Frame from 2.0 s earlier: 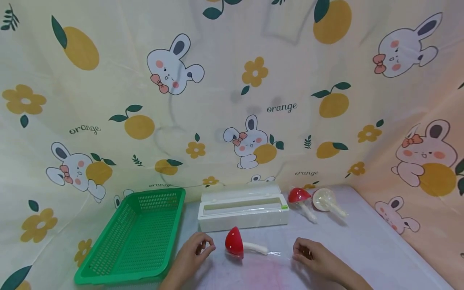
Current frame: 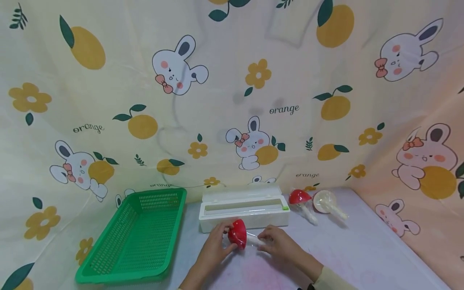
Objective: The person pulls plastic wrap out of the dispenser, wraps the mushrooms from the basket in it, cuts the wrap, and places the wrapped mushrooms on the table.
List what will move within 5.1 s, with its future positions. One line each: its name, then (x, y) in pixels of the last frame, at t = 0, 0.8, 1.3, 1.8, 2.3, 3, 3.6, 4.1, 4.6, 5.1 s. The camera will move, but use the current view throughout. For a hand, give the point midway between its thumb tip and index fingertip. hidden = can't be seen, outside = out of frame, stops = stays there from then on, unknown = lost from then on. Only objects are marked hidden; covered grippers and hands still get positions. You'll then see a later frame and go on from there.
red-capped toy mushroom: (241, 235) (244, 229) (244, 221) (243, 211) (243, 208) (237, 197) (235, 185) (233, 180) stops
clear plastic wrap sheet: (252, 236) (254, 230) (255, 220) (254, 211) (251, 209) (247, 197) (245, 188) (244, 183) stops
left hand: (240, 235) (242, 228) (241, 222) (242, 212) (240, 209) (235, 200) (234, 189) (232, 182) (231, 177) (231, 182)
right hand: (262, 243) (266, 231) (266, 220) (264, 214) (266, 210) (261, 196) (258, 184) (258, 178) (258, 173) (258, 177)

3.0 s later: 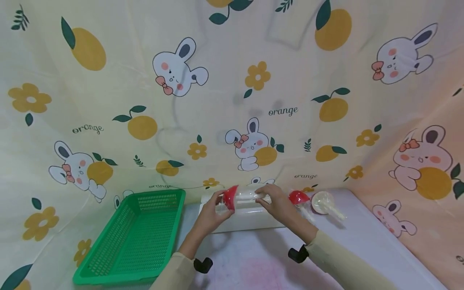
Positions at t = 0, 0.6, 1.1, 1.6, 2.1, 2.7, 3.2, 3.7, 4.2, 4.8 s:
red-capped toy mushroom: (236, 197) (234, 186) (232, 181) (232, 175) (231, 178) (232, 197) (233, 208) (235, 213) (235, 212) (235, 208)
clear plastic wrap sheet: (246, 198) (244, 188) (243, 184) (243, 181) (242, 180) (243, 197) (244, 208) (245, 213) (246, 212) (245, 208)
left hand: (235, 201) (233, 189) (232, 183) (230, 178) (230, 183) (231, 202) (231, 211) (233, 212) (233, 209) (233, 208)
right hand: (260, 197) (257, 185) (257, 179) (257, 174) (258, 178) (257, 195) (259, 207) (258, 214) (261, 214) (259, 207)

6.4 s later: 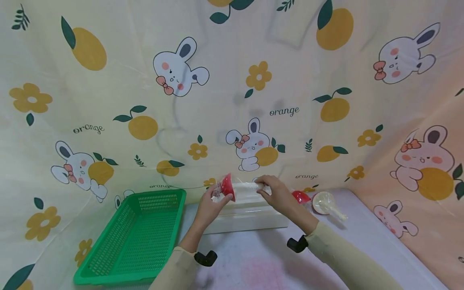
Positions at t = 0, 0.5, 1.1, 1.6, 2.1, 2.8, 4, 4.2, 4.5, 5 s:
red-capped toy mushroom: (233, 187) (233, 182) (234, 186) (234, 202) (235, 210) (234, 212) (237, 227) (238, 231) (238, 234) (240, 235)
clear plastic wrap sheet: (245, 189) (244, 185) (245, 188) (246, 200) (245, 209) (244, 212) (247, 225) (247, 228) stops
left hand: (230, 189) (229, 183) (230, 187) (231, 199) (230, 207) (227, 207) (233, 229) (232, 233) (233, 237) (233, 239)
right hand: (260, 188) (259, 181) (261, 185) (260, 200) (257, 214) (258, 214) (260, 229) (261, 232) (261, 233) (262, 236)

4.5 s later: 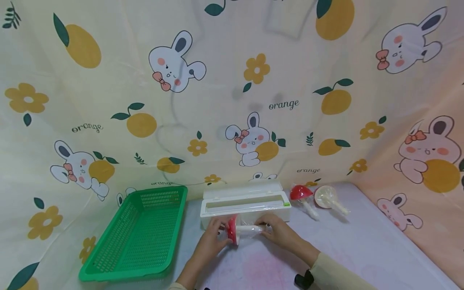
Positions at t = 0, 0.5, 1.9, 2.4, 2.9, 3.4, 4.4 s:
red-capped toy mushroom: (237, 230) (242, 232) (248, 227) stops
clear plastic wrap sheet: (247, 226) (250, 228) (256, 228) stops
left hand: (234, 233) (234, 235) (257, 204) (268, 203) (271, 203) (276, 201) (287, 202)
right hand: (262, 229) (264, 231) (286, 206) (283, 202) stops

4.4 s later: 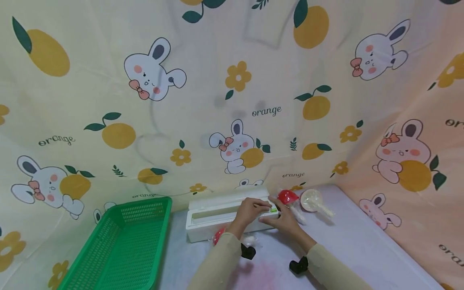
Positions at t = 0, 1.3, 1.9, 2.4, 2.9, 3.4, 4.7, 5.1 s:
green slide cutter of the wrap dispenser: (273, 209) (274, 211) (265, 212) (260, 212) (259, 213) (254, 214) (193, 224) (189, 224)
left hand: (274, 207) (276, 211) (268, 212) (262, 212) (260, 213) (254, 214) (195, 224) (192, 225)

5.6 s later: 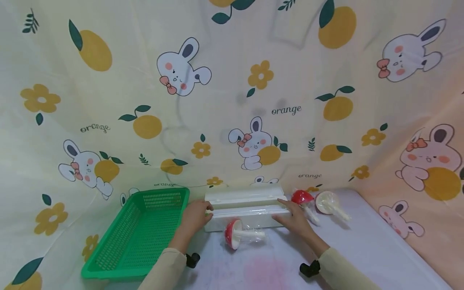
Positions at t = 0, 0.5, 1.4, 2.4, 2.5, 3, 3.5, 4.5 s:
clear plastic wrap sheet: (249, 232) (249, 232) (249, 232) (251, 241) (251, 240) (249, 240) (250, 238) (252, 242)
left hand: (217, 213) (221, 218) (228, 236) (236, 237) (236, 236) (235, 236) (236, 230) (236, 235)
right hand: (280, 207) (278, 211) (276, 239) (262, 245) (262, 245) (261, 243) (260, 240) (263, 243)

